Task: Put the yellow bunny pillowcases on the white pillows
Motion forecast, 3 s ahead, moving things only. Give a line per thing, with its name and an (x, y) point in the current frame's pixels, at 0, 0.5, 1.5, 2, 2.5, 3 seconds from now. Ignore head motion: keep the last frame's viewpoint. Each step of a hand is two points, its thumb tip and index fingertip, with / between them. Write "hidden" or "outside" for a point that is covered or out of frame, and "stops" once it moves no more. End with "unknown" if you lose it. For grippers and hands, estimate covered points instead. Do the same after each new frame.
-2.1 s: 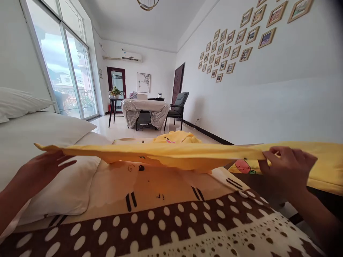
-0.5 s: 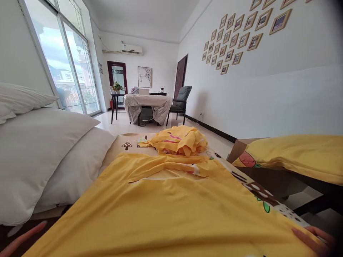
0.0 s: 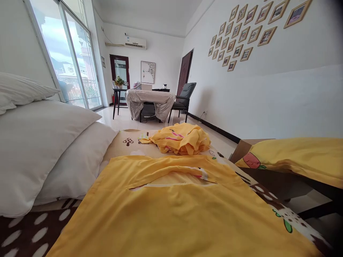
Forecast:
yellow bunny pillowcase: (171, 207) (171, 207) (165, 175) (167, 181) (169, 175) (169, 176)

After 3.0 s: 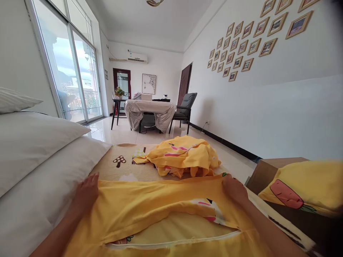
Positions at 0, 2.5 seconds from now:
yellow bunny pillowcase: (169, 223) outside
left hand: (96, 183)/(99, 176) outside
right hand: (224, 180)/(224, 178) outside

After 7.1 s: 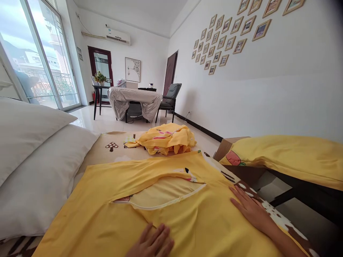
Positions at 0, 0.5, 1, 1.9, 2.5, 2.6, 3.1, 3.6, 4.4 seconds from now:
yellow bunny pillowcase: (161, 210) (161, 210) (161, 210) (156, 191) (158, 188) (157, 190) (165, 192) stops
right hand: (230, 199)/(227, 187) (232, 196)/(230, 186) (170, 155)/(169, 155) unknown

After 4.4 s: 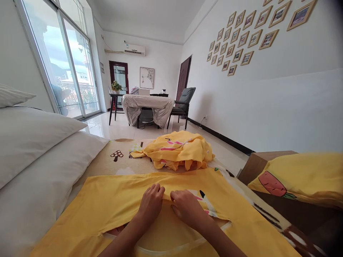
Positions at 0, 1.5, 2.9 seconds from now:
yellow bunny pillowcase: (169, 221) (170, 217) (165, 229)
left hand: (157, 197)/(163, 198) (165, 189)/(163, 192) (155, 201)/(156, 189)
right hand: (174, 204)/(173, 203) (170, 223)/(163, 204) (158, 195)/(154, 188)

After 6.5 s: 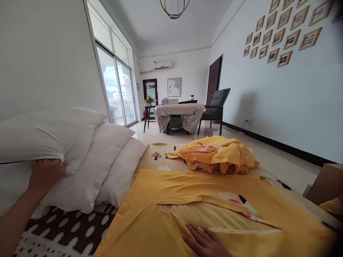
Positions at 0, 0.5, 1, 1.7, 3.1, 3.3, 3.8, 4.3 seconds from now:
white pillow with dark side band: (53, 130) (51, 126) (92, 122) (121, 145) (267, 150) (274, 154) (292, 183) (279, 209)
right hand: (194, 255)/(181, 236) (191, 256)/(179, 227) (134, 171)/(142, 149) (148, 154)/(148, 156) unknown

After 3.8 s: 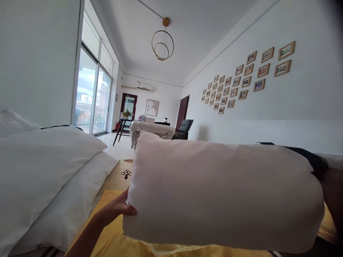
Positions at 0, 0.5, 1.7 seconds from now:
white pillow with dark side band: (225, 194) (212, 215) (185, 219)
left hand: (134, 211)/(143, 185) (143, 218)/(150, 195) (142, 227)/(142, 193)

